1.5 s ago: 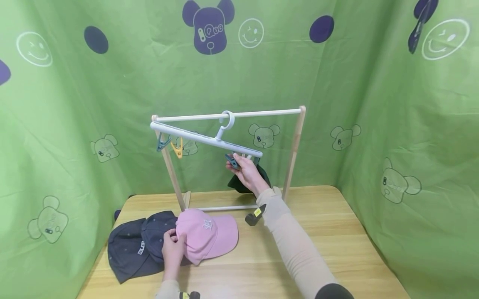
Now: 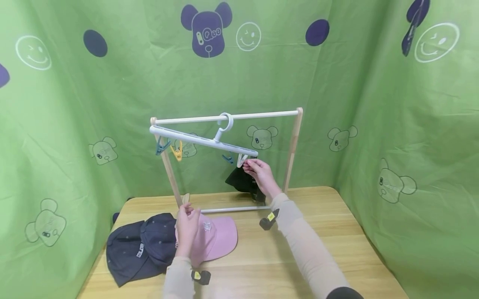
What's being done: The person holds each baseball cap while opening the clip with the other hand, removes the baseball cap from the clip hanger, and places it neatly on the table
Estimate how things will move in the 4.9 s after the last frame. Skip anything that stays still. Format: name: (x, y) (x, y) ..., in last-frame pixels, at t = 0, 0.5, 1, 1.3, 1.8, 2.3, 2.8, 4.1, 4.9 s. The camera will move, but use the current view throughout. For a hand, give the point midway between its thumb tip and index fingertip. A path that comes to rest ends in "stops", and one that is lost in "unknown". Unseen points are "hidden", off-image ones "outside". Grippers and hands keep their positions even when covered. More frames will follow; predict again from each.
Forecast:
dark green baseball cap: (245, 181) (245, 181) (245, 181) (245, 181) (245, 181) (245, 181) (245, 181) (249, 196) (247, 198)
pale blue clip hanger: (213, 144) (212, 144) (213, 144) (212, 144) (210, 142) (206, 143) (205, 144) (201, 146) (201, 146)
left hand: (207, 205) (219, 199) (233, 195) (239, 196) (244, 196) (246, 197) (249, 193) (255, 190) (251, 192)
right hand: (257, 161) (273, 156) (267, 157) (264, 158) (263, 159) (265, 159) (266, 160) (263, 164) (262, 165)

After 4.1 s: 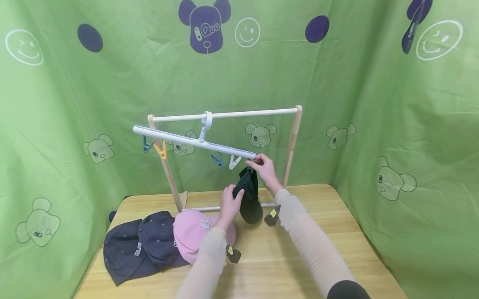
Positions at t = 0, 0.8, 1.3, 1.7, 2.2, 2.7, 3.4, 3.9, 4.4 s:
dark green baseball cap: (249, 195) (247, 197) (245, 200) (246, 203) (249, 204) (251, 205) (254, 206) (256, 209) (256, 212)

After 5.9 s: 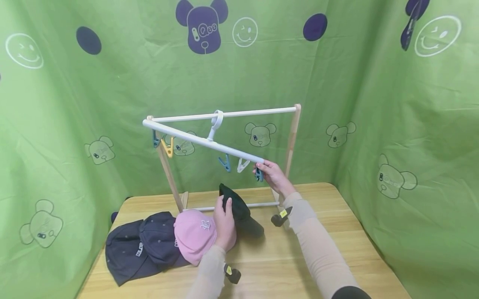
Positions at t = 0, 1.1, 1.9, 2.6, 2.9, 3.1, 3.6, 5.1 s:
dark green baseball cap: (240, 213) (233, 221) (239, 224) (243, 226) stops
pale blue clip hanger: (208, 144) (209, 143) (209, 143) (210, 142) (212, 143) (216, 142) (221, 142) (225, 141)
left hand: (242, 195) (229, 212) (232, 219) (235, 223) (234, 225) (235, 226) (235, 228) (233, 232)
right hand: (267, 164) (266, 165) (266, 165) (268, 165) (270, 164) (273, 164) (277, 164) (285, 164)

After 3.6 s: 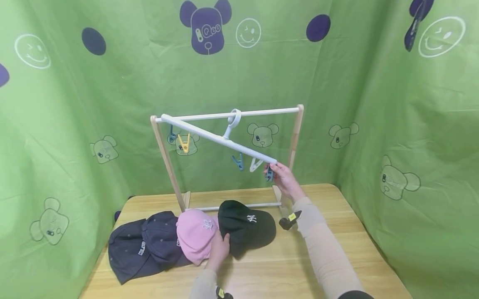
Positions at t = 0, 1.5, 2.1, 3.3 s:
pale blue clip hanger: (224, 142) (227, 141) (230, 142) (237, 138)
left hand: (237, 228) (235, 232) (233, 233) (219, 228)
right hand: (279, 164) (288, 164) (290, 163) (299, 160)

